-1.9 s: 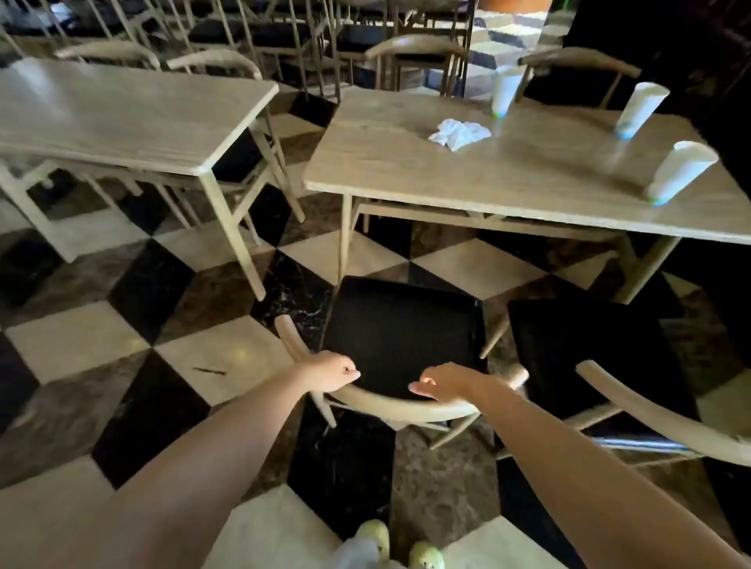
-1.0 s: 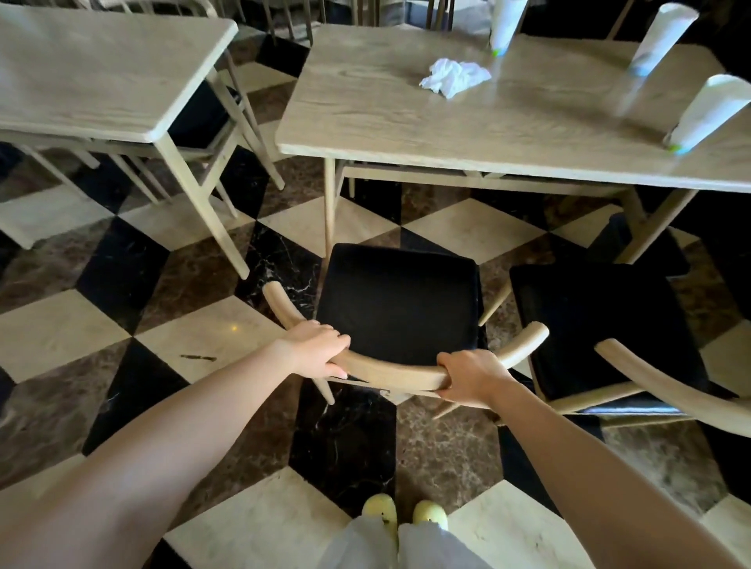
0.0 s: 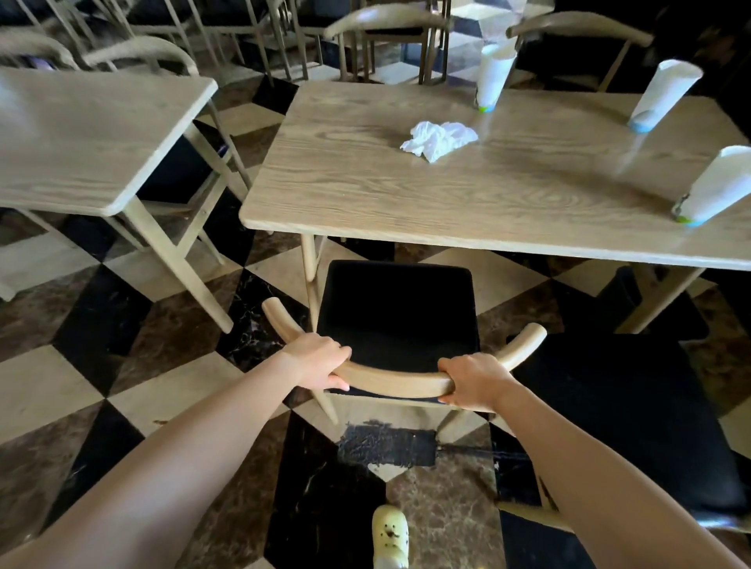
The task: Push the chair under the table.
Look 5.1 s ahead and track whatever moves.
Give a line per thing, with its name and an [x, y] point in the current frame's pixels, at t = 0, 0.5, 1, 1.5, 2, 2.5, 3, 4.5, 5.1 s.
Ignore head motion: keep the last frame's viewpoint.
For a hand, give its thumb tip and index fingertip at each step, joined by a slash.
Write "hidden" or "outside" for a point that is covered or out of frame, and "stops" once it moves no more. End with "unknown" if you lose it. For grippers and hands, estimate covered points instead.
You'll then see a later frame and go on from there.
wooden chair with black seat: [399, 336] [397, 311] [394, 306] [392, 305] [389, 300] stops
wooden chair with black seat: [628, 428] [628, 428] [628, 428] [628, 428] [628, 428] [628, 428] [628, 428] [608, 427] [611, 435]
left hand: [349, 381]/[340, 354] [341, 328]/[338, 305] [344, 315]/[341, 292] [342, 321]/[338, 300] [341, 327]/[334, 290] [389, 422]/[389, 376] [628, 548]/[596, 504] outside outside
right hand: [438, 390]/[441, 376] [420, 341]/[425, 325] [422, 325]/[425, 308] [418, 331]/[421, 315] [421, 336]/[433, 307] [452, 448]/[478, 425] outside outside outside

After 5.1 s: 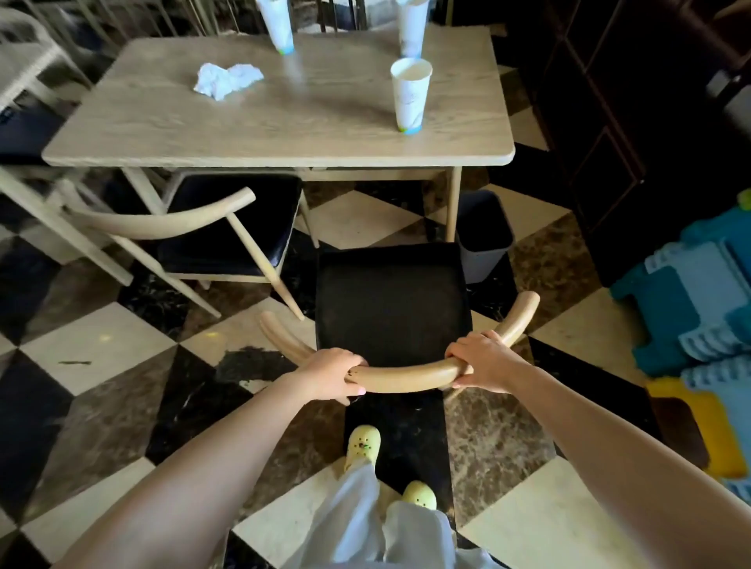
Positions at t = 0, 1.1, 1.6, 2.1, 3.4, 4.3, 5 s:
wooden chair with black seat: [394, 323] [381, 286] [366, 270] [369, 263] [378, 232] [379, 228] [365, 232]
left hand: [364, 389]/[366, 365] [329, 306]/[331, 286] [321, 282]/[320, 264] [327, 279]/[325, 264] [334, 228]/[339, 211] [352, 227]/[339, 210] [453, 195]/[442, 198]
right hand: [449, 379]/[446, 358] [422, 307]/[418, 286] [406, 275]/[400, 257] [420, 285]/[413, 269] [412, 227]/[407, 211] [398, 221]/[416, 201] [508, 213]/[512, 219]

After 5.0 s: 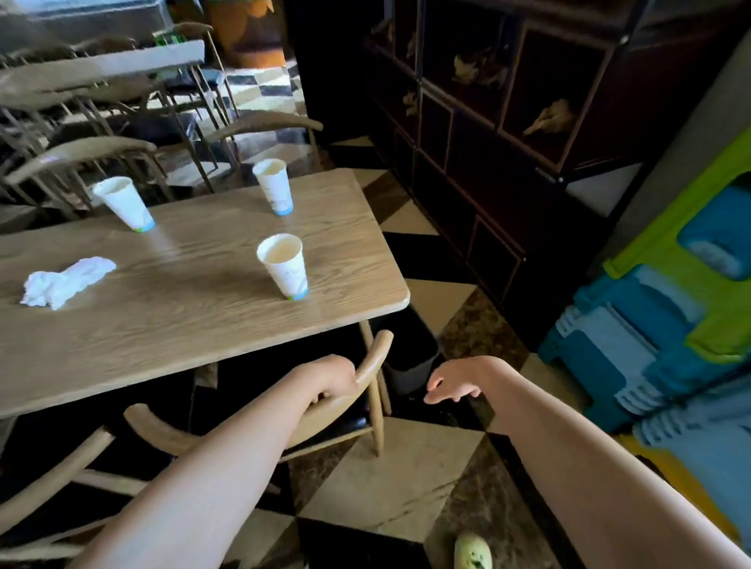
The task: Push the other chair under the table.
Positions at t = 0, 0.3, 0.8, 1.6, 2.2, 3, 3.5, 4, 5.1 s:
wooden chair with black seat: [264, 138] [264, 138] [264, 138] [264, 138] [264, 138] [264, 138] [282, 141] [273, 147] [272, 147]
left hand: [360, 385]/[350, 382] [459, 367]/[446, 370] [479, 320]/[465, 329] [440, 209]/[433, 216] [379, 169]/[375, 178] [300, 120]/[300, 130] [289, 122]/[289, 126] [290, 119]/[288, 134] [290, 124]/[285, 131]
right hand: [426, 397]/[432, 389] [494, 372]/[499, 368] [510, 324]/[511, 323] [468, 204]/[468, 210] [394, 158]/[396, 165] [295, 101]/[294, 105] [273, 109]/[266, 114] [265, 122]/[260, 130] [257, 123]/[258, 126]

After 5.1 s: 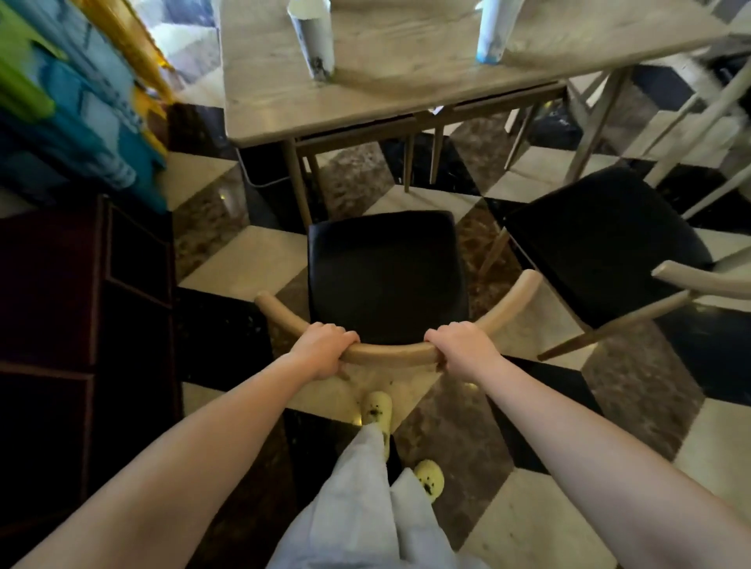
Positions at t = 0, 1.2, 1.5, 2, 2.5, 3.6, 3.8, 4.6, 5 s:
wooden chair with black seat: [387, 293] [385, 223] [385, 208] [389, 205] [396, 219] [384, 216] [385, 217] [381, 191] [379, 189]
left hand: [346, 356]/[360, 338] [342, 222]/[350, 209] [350, 193]/[355, 181] [371, 183]/[374, 171] [389, 221]/[394, 206] [356, 200]/[365, 184] [358, 199]/[366, 183] [377, 202]/[362, 171] [415, 258]/[413, 232]
right hand: [435, 356]/[427, 342] [428, 208]/[417, 197] [434, 173]/[423, 164] [453, 158]/[439, 151] [480, 212]/[462, 197] [446, 192]/[428, 177] [446, 194]/[429, 176] [428, 192]/[435, 160] [463, 281]/[467, 260]

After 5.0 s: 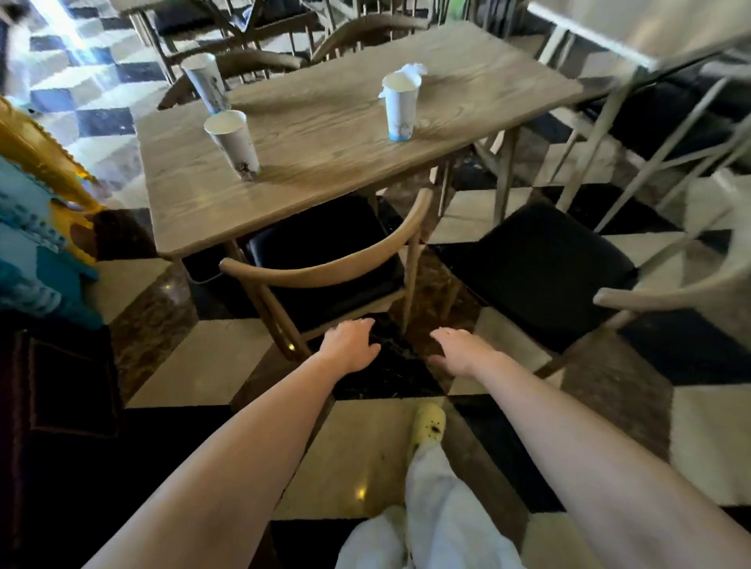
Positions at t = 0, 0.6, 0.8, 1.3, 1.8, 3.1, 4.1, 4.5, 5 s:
wooden chair with black seat: [563, 276] [563, 276] [563, 276] [558, 265] [544, 275] [546, 267] [502, 235] [492, 227] [480, 210]
left hand: [379, 342]/[371, 314] [568, 395]/[572, 377] [672, 405]/[658, 390] outside outside/[732, 266] [712, 271]/[680, 265] [590, 221]/[569, 215] [565, 205]/[543, 201] [540, 188]/[520, 184]
right hand: [431, 356]/[429, 331] [672, 437]/[656, 413] outside/[748, 427] outside outside [740, 234]/[729, 228] [636, 194]/[625, 183] [611, 179]/[599, 169] [582, 163]/[571, 155]

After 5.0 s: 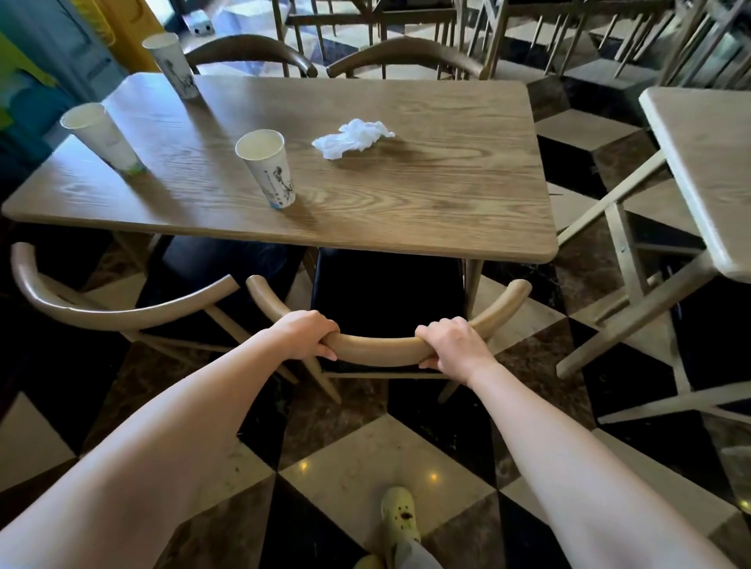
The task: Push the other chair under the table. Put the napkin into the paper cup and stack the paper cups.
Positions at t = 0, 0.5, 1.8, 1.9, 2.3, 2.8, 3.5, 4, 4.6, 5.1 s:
crumpled white napkin: [352, 138] [352, 138] [352, 138] [352, 138] [352, 138] [349, 145] [200, 118] [55, 159] [46, 158] [41, 157]
white printed paper cup: [268, 168] [268, 168] [268, 168] [268, 168] [267, 160] [265, 151] [189, 163] [50, 168] [43, 157] [41, 160]
left hand: [337, 355]/[338, 332] [336, 349]/[339, 324] [287, 285]/[285, 259] [284, 262]/[280, 243] [286, 182]/[257, 159] [282, 163]/[262, 150] [197, 176]/[186, 157] [54, 181]/[61, 157] [53, 177]/[37, 143] [48, 177]/[36, 151]
right hand: [422, 357]/[421, 336] [419, 351]/[417, 331] [342, 287]/[358, 288] [338, 260]/[355, 263] [338, 160]/[351, 161] [331, 151]/[349, 135] [211, 114]/[204, 108] [59, 151]/[52, 147] [7, 132]/[23, 144] [84, 111]/[85, 95]

